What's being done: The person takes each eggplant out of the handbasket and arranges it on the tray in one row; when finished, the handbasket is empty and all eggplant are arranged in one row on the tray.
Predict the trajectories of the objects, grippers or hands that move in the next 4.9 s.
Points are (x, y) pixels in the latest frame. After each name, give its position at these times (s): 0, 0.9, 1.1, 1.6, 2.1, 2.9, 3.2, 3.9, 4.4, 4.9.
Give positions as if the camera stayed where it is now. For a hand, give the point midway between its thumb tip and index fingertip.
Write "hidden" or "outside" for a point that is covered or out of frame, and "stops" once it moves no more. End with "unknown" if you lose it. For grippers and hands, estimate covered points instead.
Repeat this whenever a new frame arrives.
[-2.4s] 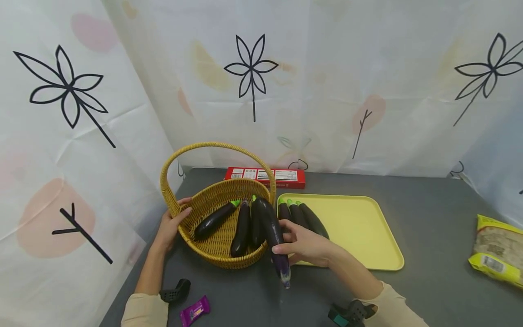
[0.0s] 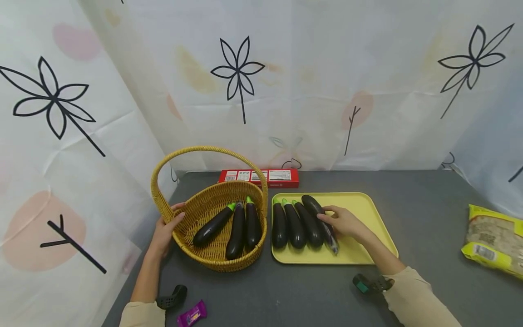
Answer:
right hand: (319, 213) (323, 212) (324, 211) (328, 210) (335, 203) (296, 205) (263, 213) (227, 206) (215, 211) (217, 209)

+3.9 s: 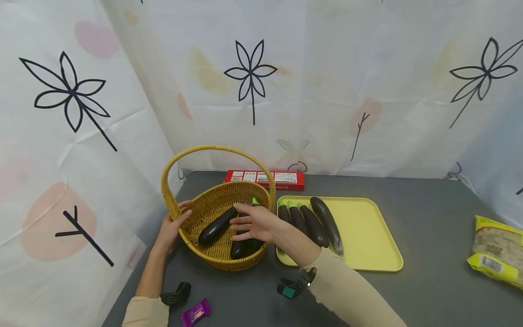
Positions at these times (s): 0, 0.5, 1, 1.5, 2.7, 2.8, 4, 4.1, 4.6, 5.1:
dark eggplant with green stem: (217, 226) (217, 226) (217, 226) (214, 224) (212, 226) (211, 225) (224, 226) (228, 229) (261, 250) (310, 257)
right hand: (234, 206) (222, 210) (223, 208) (221, 209) (213, 213) (213, 213) (225, 212) (228, 214) (257, 233) (307, 242)

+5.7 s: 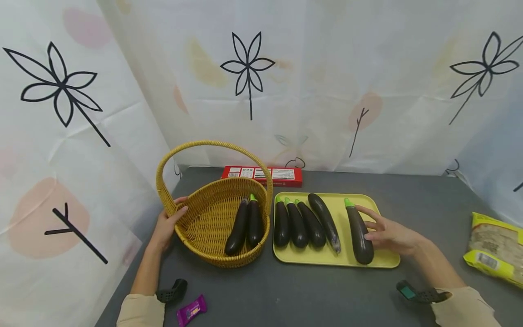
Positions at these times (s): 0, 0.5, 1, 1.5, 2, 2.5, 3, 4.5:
dark eggplant with green stem: (359, 232) (346, 224) (344, 225) stops
right hand: (357, 221) (347, 215) (343, 218) (340, 217) (339, 219) (340, 219) (344, 214) (276, 208)

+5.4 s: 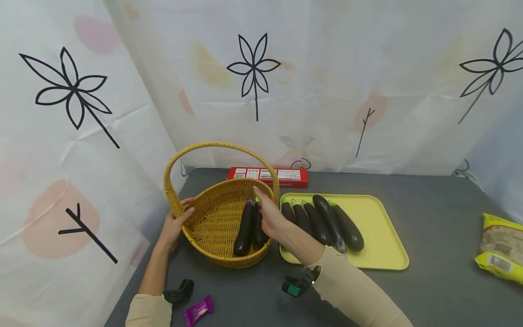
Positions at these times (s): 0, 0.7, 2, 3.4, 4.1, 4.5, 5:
dark eggplant with green stem: (259, 224) (253, 227) (242, 235) (250, 229) (294, 241) (326, 231) (364, 216)
right hand: (255, 190) (251, 195) (234, 227) (243, 218) (285, 230) (320, 220) (357, 206)

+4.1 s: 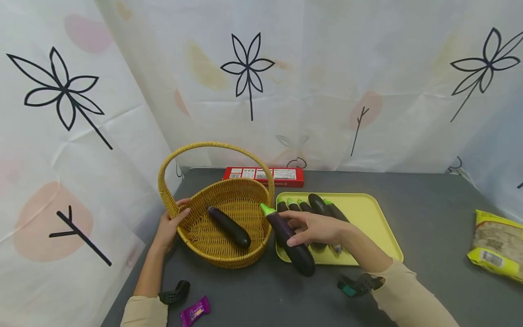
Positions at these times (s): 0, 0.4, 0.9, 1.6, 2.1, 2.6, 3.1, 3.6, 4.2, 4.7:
dark eggplant with green stem: (289, 241) (321, 230) (358, 214) (362, 222) (362, 225) stops
right hand: (281, 230) (315, 219) (352, 205) (352, 213) (352, 213) (353, 214) (359, 210) (370, 195) (352, 193) (319, 200)

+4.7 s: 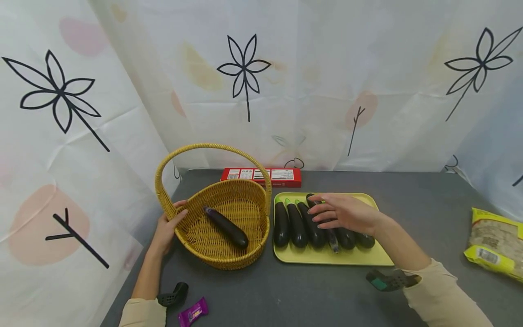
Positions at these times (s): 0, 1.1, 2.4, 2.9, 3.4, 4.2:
slim dark eggplant with purple stem: (228, 228) (228, 228) (225, 231) (227, 224) (225, 212) (247, 222)
right hand: (316, 200) (234, 206) (222, 230) (223, 227) (223, 206) (246, 216)

